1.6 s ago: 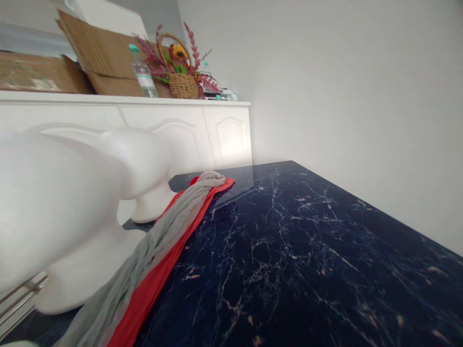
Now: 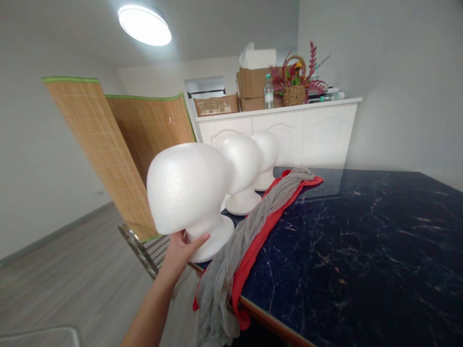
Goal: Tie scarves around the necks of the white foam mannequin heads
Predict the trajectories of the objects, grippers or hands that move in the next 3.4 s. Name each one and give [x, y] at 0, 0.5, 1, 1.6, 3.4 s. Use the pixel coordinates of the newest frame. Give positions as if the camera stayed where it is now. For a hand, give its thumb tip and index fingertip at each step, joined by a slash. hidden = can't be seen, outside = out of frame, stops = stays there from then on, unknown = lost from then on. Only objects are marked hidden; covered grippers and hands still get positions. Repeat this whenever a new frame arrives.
white foam mannequin head: [192, 198] [269, 213] outside [451, 215] [428, 219]
gray scarf: [242, 236] [242, 236] [242, 236] [242, 236] [286, 179]

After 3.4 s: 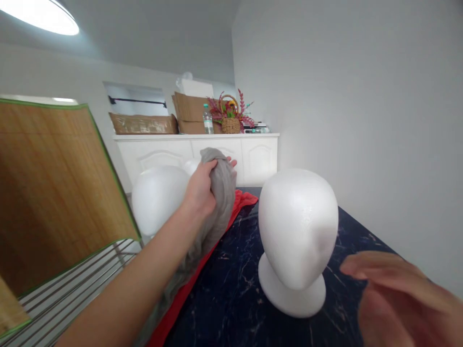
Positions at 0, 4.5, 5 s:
gray scarf: [213, 212] [339, 250] [259, 302]
left hand: [216, 160]/[226, 156] [225, 251]/[222, 245] [290, 299]/[291, 283]

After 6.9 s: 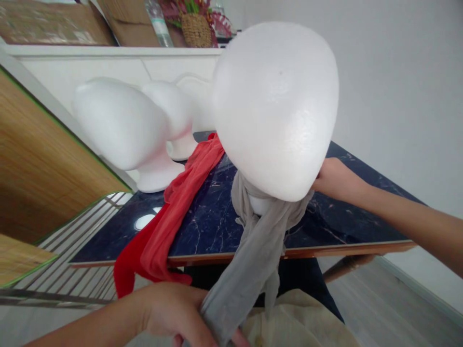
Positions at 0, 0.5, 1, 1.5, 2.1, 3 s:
white foam mannequin head: [276, 118] [261, 111] [228, 125] [224, 129] [243, 121] [256, 120]
gray scarf: [259, 236] [252, 243] [270, 240] [272, 235] [267, 215] [279, 211]
right hand: [305, 179]/[300, 178] [305, 173]/[303, 175] [293, 183]/[289, 177] [293, 237]/[308, 237] [269, 232]/[273, 244] [284, 251]/[275, 228]

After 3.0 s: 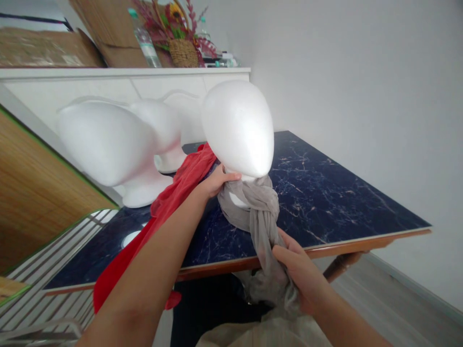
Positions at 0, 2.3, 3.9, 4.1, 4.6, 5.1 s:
white foam mannequin head: [239, 133] [266, 92] [293, 109] stops
gray scarf: [262, 217] [279, 211] [316, 159] [329, 146] [321, 147] [298, 139]
left hand: [242, 179]/[241, 161] [274, 153]/[267, 139] [290, 139]/[283, 130] unknown
right hand: [267, 255]/[259, 234] [274, 154]/[286, 132] [309, 162]/[313, 159] [322, 150]/[322, 148] [335, 157]/[329, 154] [337, 157]/[333, 157]

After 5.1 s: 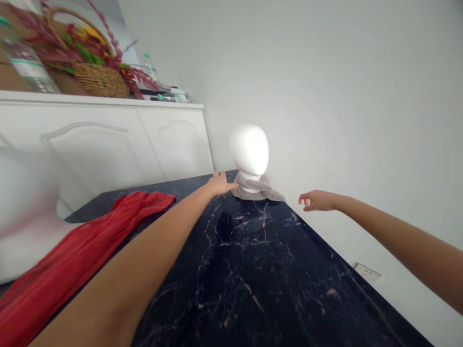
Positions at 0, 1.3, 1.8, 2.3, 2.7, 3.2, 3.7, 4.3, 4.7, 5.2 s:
white foam mannequin head: [25, 207] hidden hidden [148, 232] [144, 252] stops
coral red sheer scarf: [83, 251] [83, 251] [83, 251] [83, 251] [83, 251] [71, 267] [50, 266] outside hidden hidden

